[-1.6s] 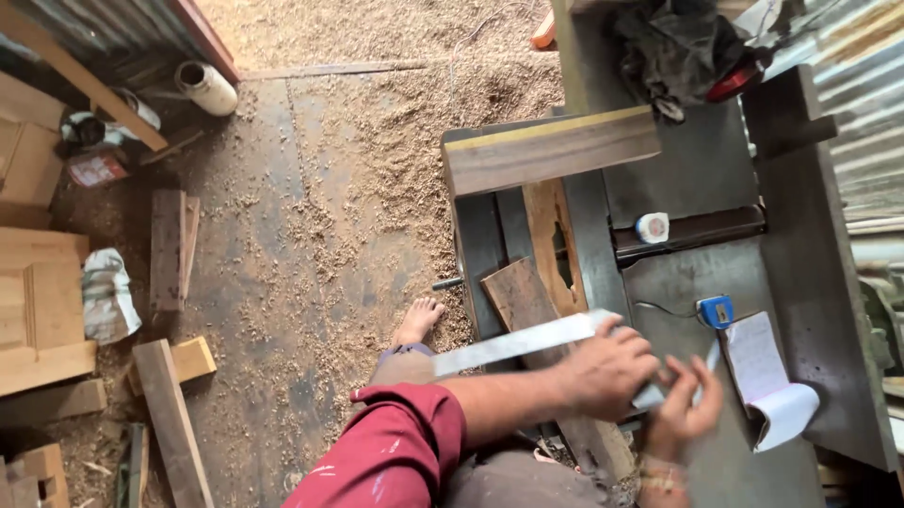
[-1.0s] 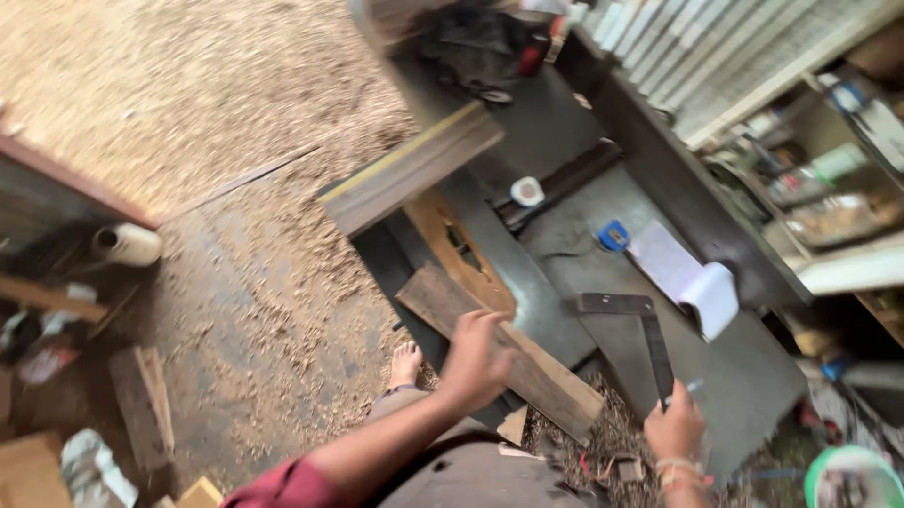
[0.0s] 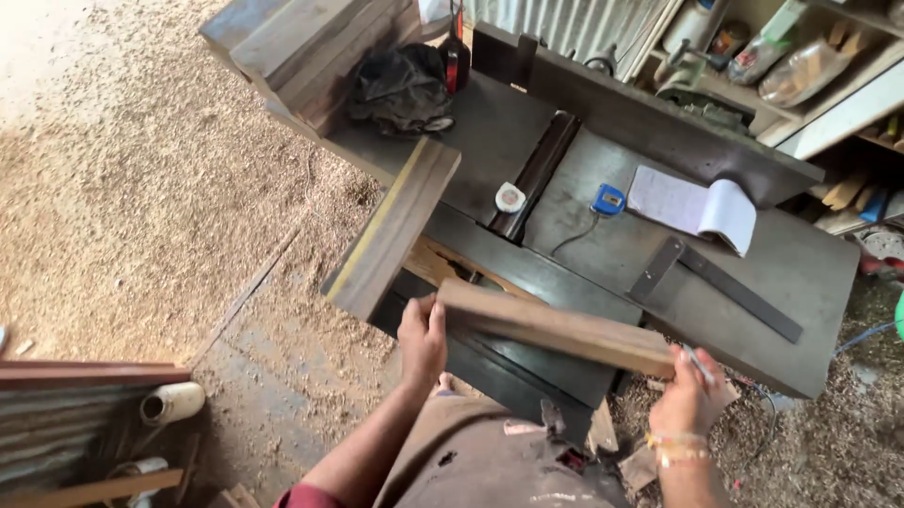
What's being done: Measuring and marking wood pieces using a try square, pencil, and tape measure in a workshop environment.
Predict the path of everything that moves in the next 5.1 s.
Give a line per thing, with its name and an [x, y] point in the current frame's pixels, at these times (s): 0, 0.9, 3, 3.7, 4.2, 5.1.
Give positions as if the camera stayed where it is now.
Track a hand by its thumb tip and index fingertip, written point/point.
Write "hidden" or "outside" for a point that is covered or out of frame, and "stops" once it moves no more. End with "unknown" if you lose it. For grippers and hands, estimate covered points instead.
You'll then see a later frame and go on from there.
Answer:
light blue pencil: [698, 365] [683, 476] hidden hidden [830, 201] [830, 201]
dark brown wooden plank: [555, 329] [551, 359] hidden hidden [658, 289] [616, 311]
red handheld circular saw: hidden outside outside outside outside [787, 464]
left hand: [441, 312]/[435, 309] [509, 410]/[501, 347] [568, 334]/[586, 273] [677, 338]/[710, 289] [703, 345]/[747, 285] [622, 362]/[639, 303]
right hand: [681, 362]/[696, 359] [664, 465]/[683, 457] outside outside outside [816, 466]/[819, 468]

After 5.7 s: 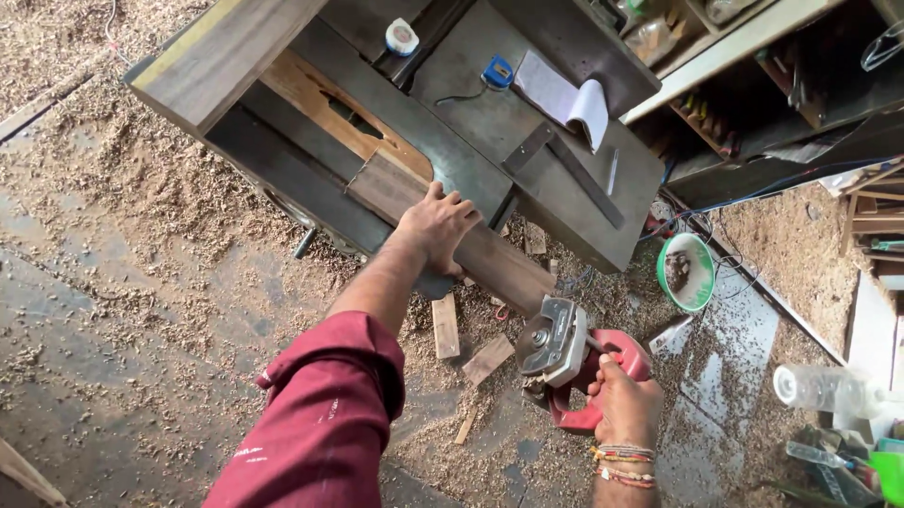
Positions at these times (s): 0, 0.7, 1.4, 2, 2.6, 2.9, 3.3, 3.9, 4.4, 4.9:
dark brown wooden plank: [452, 236] [455, 234] [450, 234] [443, 231] [445, 225] [442, 220] [437, 212] [432, 209] stops
red handheld circular saw: [579, 361] [587, 358] [586, 353] [584, 345] [589, 335] [581, 330] [578, 325] [577, 316] [578, 315] [574, 309]
left hand: [455, 276]/[475, 215] [458, 278]/[477, 216] [458, 275]/[471, 216] [457, 273]/[467, 213] [455, 273]/[463, 218] [453, 272]/[462, 216] stops
right hand: [603, 357]/[606, 358] [609, 353]/[613, 357] [607, 350]/[613, 351] [604, 347]/[609, 351] [613, 345]/[616, 353] [605, 343]/[609, 348] [604, 334]/[609, 338] [602, 328]/[607, 332] [604, 324]/[610, 329] [600, 317]/[604, 325]

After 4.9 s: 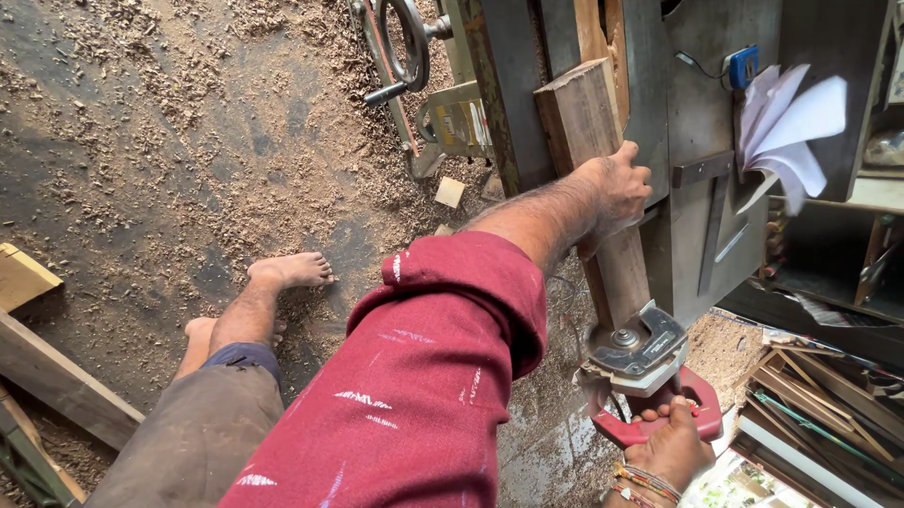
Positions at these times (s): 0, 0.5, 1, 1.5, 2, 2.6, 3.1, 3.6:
dark brown wooden plank: [593, 193] [596, 192] [590, 191] [585, 188] [581, 185] [574, 194] [562, 210] [486, 145]
red handheld circular saw: [650, 371] [652, 365] [660, 359] [661, 353] [668, 341] [643, 367] [512, 439] [479, 427]
left hand: [574, 259]/[619, 213] [576, 259]/[621, 215] [572, 256]/[617, 205] [572, 254]/[612, 203] [567, 250]/[610, 201] [559, 255]/[605, 202] [541, 252]/[598, 200] [424, 286]/[466, 274]
right hand: [677, 396]/[674, 405] [681, 392]/[683, 399] [688, 383]/[690, 388] [688, 373]/[691, 379] [698, 359]/[702, 367] [676, 398]/[665, 402] [536, 461]/[536, 452] [489, 447]/[486, 438]

